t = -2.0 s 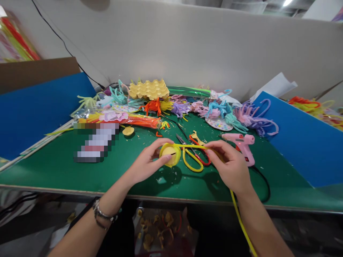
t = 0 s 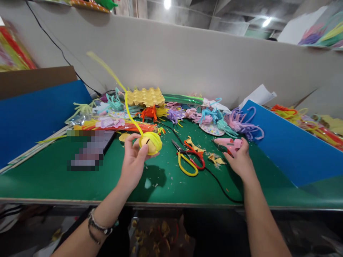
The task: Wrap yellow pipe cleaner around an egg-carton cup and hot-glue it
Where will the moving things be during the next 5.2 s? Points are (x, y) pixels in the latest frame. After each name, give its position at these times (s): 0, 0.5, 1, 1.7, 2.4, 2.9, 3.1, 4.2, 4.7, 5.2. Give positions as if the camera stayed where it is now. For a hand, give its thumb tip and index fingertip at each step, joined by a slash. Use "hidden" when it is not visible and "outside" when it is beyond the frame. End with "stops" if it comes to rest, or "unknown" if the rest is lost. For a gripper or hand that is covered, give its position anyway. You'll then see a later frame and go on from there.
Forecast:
egg-carton cup wrapped in yellow pipe cleaner: (151, 143) (160, 150) (163, 153) (161, 153) (160, 153) (159, 153) (160, 152) (158, 151) (158, 151) (156, 149)
pink hot glue gun: (231, 146) (225, 141) (205, 150) (204, 149) (204, 149) (205, 148) (205, 149) (204, 150) (204, 150) (201, 152)
left hand: (148, 144)/(139, 138) (163, 152)/(153, 146) (168, 158)/(162, 150) (167, 157)/(162, 149) (166, 156)/(160, 149) (166, 156)/(159, 149) (165, 156)/(159, 148) (164, 154)/(155, 147) (163, 153)/(154, 146) (161, 152)/(151, 145)
right hand: (223, 152)/(239, 140) (206, 148)/(218, 151) (197, 156)/(203, 159) (199, 157)/(203, 158) (195, 156)/(202, 152) (202, 158)/(202, 150) (203, 158)/(202, 149) (198, 157)/(202, 153) (201, 157)/(201, 152) (201, 160)/(199, 150)

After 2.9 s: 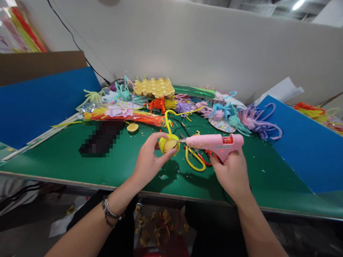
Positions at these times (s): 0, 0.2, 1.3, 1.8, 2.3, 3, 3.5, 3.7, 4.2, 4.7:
pink hot glue gun: (218, 144) (218, 145) (217, 146) (216, 145) (213, 147) (246, 145) stops
left hand: (176, 148)/(169, 141) (175, 148)/(168, 140) (174, 146)/(165, 138) (173, 146)/(164, 138) (171, 144)/(161, 136) (173, 146)/(164, 138) (172, 149)/(170, 141) (173, 152)/(173, 142) (173, 150)/(168, 141) (173, 148)/(163, 140)
right hand: (214, 154)/(214, 146) (215, 154)/(214, 144) (209, 153)/(214, 149) (213, 153)/(212, 147) (212, 156)/(210, 145) (240, 151)/(241, 151) (255, 132)/(239, 123) (186, 133)/(170, 132) (185, 139)/(179, 139) (184, 145)/(180, 146)

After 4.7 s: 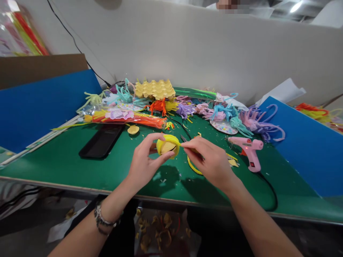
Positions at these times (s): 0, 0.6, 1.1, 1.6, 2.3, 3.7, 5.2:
left hand: (174, 152)/(165, 143) (172, 150)/(160, 140) (169, 146)/(158, 138) (166, 144)/(156, 138) (167, 144)/(155, 137) (172, 146)/(158, 138) (172, 147)/(160, 128)
right hand: (187, 149)/(182, 150) (186, 151)/(181, 150) (182, 153)/(180, 154) (181, 154)/(175, 152) (178, 154)/(172, 151) (178, 152)/(173, 154) (173, 158)/(174, 139)

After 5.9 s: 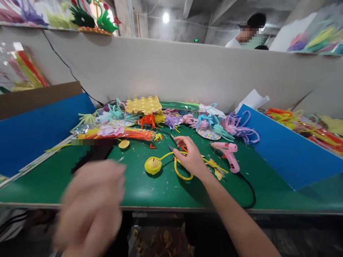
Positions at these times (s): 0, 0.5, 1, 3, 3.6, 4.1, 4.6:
pink hot glue gun: (227, 151) (227, 151) (227, 151) (214, 148) stops
bunch of short orange pipe cleaners: (148, 121) (148, 121) (148, 121) (148, 121) (151, 118) (154, 115) (157, 114)
right hand: (176, 150)/(174, 142) (180, 153)/(176, 156) (181, 155)/(177, 158) (213, 153)/(211, 153) (213, 153)/(214, 155) stops

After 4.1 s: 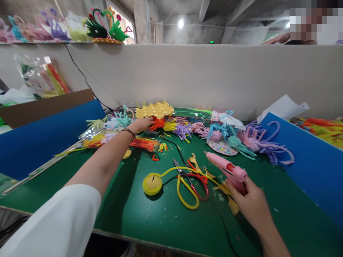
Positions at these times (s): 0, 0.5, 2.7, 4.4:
pink hot glue gun: (229, 171) (228, 171) (229, 172) (224, 132)
yellow egg carton tray: (154, 110) (150, 110) (148, 111) (138, 109)
left hand: (151, 130)/(153, 125) (146, 124)/(151, 119) (152, 128)/(153, 123) unknown
right hand: (228, 179)/(226, 179) (226, 180)/(226, 181) (227, 179)/(226, 181) (222, 144)/(226, 139)

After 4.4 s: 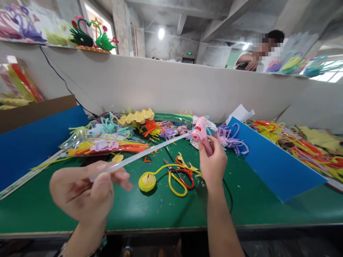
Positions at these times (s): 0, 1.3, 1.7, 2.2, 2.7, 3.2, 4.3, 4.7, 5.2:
pink hot glue gun: (201, 133) (196, 138) (197, 136) (208, 130) (204, 133) (197, 135) (172, 138) (165, 140) (181, 142)
long translucent glue stick: hidden (163, 171) (159, 156) (165, 152) (163, 166) (159, 164) (223, 167) (196, 114) (260, 123)
right hand: (201, 141)/(204, 137) (197, 145)/(198, 142) (198, 145)/(200, 140) (202, 142)/(209, 137) (194, 147)/(204, 143) (190, 151)/(198, 142) unknown

